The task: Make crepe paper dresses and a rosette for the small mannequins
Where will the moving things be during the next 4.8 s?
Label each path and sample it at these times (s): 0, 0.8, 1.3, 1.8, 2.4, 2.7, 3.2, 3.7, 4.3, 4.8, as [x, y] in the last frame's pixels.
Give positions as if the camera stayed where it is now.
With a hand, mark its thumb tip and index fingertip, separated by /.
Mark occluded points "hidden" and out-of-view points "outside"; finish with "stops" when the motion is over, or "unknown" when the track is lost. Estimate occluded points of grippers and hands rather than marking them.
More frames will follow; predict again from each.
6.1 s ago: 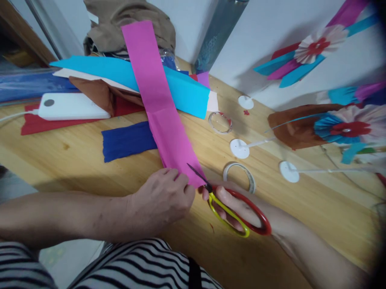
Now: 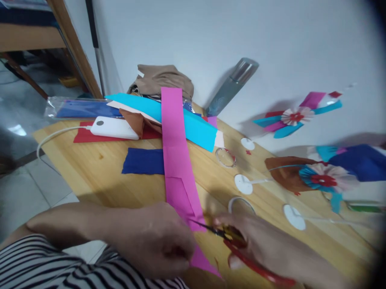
red and yellow handled scissors: [232, 241] [223, 269] [223, 258] [231, 254] [238, 257] stops
long pink crepe paper strip: [176, 157] [180, 145] [182, 140] [177, 130] [171, 124] stops
short pink crepe paper piece: [200, 258] [190, 165] [186, 136] [182, 134] [304, 191] [344, 204] outside outside outside outside
right hand: [230, 261]/[214, 233] outside outside/[234, 276] [258, 285]/[237, 264] [317, 213]/[306, 194] outside/[349, 202] outside outside outside outside

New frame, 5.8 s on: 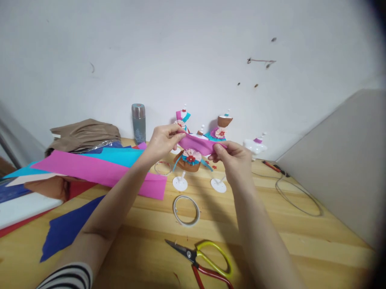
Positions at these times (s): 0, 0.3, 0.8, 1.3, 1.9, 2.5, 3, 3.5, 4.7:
left hand: [185, 135]/[185, 138] [186, 135]/[183, 138] [185, 146]/[183, 142] [185, 145]/[186, 139] [188, 146]/[187, 141] [188, 150]/[181, 146] [188, 150]/[185, 147] [188, 150]/[185, 146] [190, 153]/[195, 136]
right hand: [213, 145]/[213, 148] [213, 143]/[213, 144] [212, 144]/[210, 144] [212, 139]/[213, 141] [207, 153]/[211, 152] [205, 151]/[208, 150] [205, 151]/[206, 150] [201, 151]/[204, 150] [198, 150]/[204, 141]

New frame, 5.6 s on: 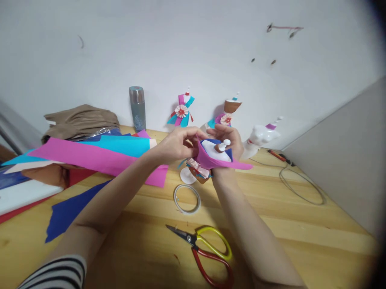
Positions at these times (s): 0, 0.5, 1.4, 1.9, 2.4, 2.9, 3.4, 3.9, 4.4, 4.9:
short pink crepe paper piece: [214, 162] [155, 210] [157, 216] [159, 218] [152, 233] [151, 226] [147, 229] [148, 234] [148, 236] [149, 237]
small mannequin in blue and brown dress: [202, 165] [158, 193] [159, 190] [163, 190] [165, 206] [166, 205] [164, 206] [160, 208] stops
white tape roll: [187, 198] [186, 199] [185, 201] [201, 204] [203, 213] stops
left hand: [200, 155]/[206, 146] [158, 187]/[157, 190] [144, 205]/[147, 202] [153, 211]/[154, 205] [150, 215]/[153, 206] [145, 203]/[139, 207] [150, 203]/[142, 207] [148, 204]/[142, 209] [149, 203]/[137, 207] [149, 205]/[141, 212]
right hand: [210, 134]/[211, 126] [161, 170]/[151, 167] [186, 185]/[185, 189] [203, 212]/[200, 216] [194, 205]/[187, 206] [186, 192]/[183, 193] [185, 195]/[183, 197] [168, 232]/[164, 235] [162, 234]/[163, 244] [163, 236]/[162, 248]

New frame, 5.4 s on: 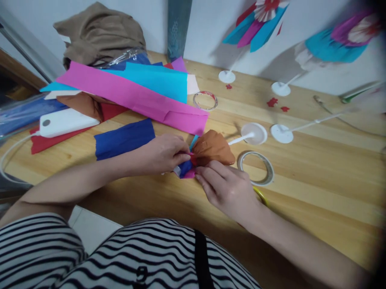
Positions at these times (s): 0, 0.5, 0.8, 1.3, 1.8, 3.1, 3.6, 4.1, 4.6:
short pink crepe paper piece: [189, 173] [189, 163] [190, 168] [191, 167] [191, 166] [190, 171] [188, 170] [187, 169] [185, 169]
left hand: [188, 157]/[186, 163] [193, 172]/[187, 167] [190, 164]/[190, 165] [191, 164]/[192, 164] [191, 162]/[191, 160] [189, 153]/[191, 152] [189, 153]/[194, 147] [189, 154]/[192, 143] [190, 151]/[192, 150]
right hand: [199, 173]/[199, 178] [196, 163]/[195, 168] [204, 165]/[196, 160] [196, 155]/[193, 159] [194, 154]/[190, 156] [202, 152]/[199, 161] [197, 153]/[192, 153] [201, 149]/[196, 156] [198, 157]/[193, 162]

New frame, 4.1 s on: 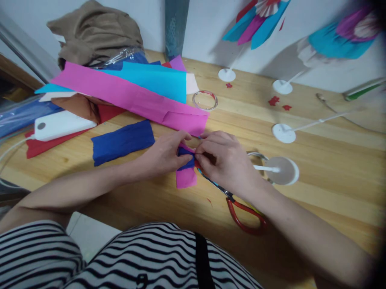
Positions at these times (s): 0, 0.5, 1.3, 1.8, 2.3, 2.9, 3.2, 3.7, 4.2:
short pink crepe paper piece: [186, 172] [185, 172] [184, 178] [187, 174] [190, 163] [191, 164] [193, 160] [191, 164] [192, 169]
small mannequin in blue and brown dress: [205, 162] [205, 161] [212, 158] [210, 155] [206, 154] stops
left hand: [189, 156]/[192, 144] [190, 153]/[191, 152] [187, 158]/[194, 154] unknown
right hand: [201, 152]/[195, 159] [198, 159]/[193, 164] [200, 185]/[189, 183] [199, 171]/[193, 176] [198, 153]/[192, 156] unknown

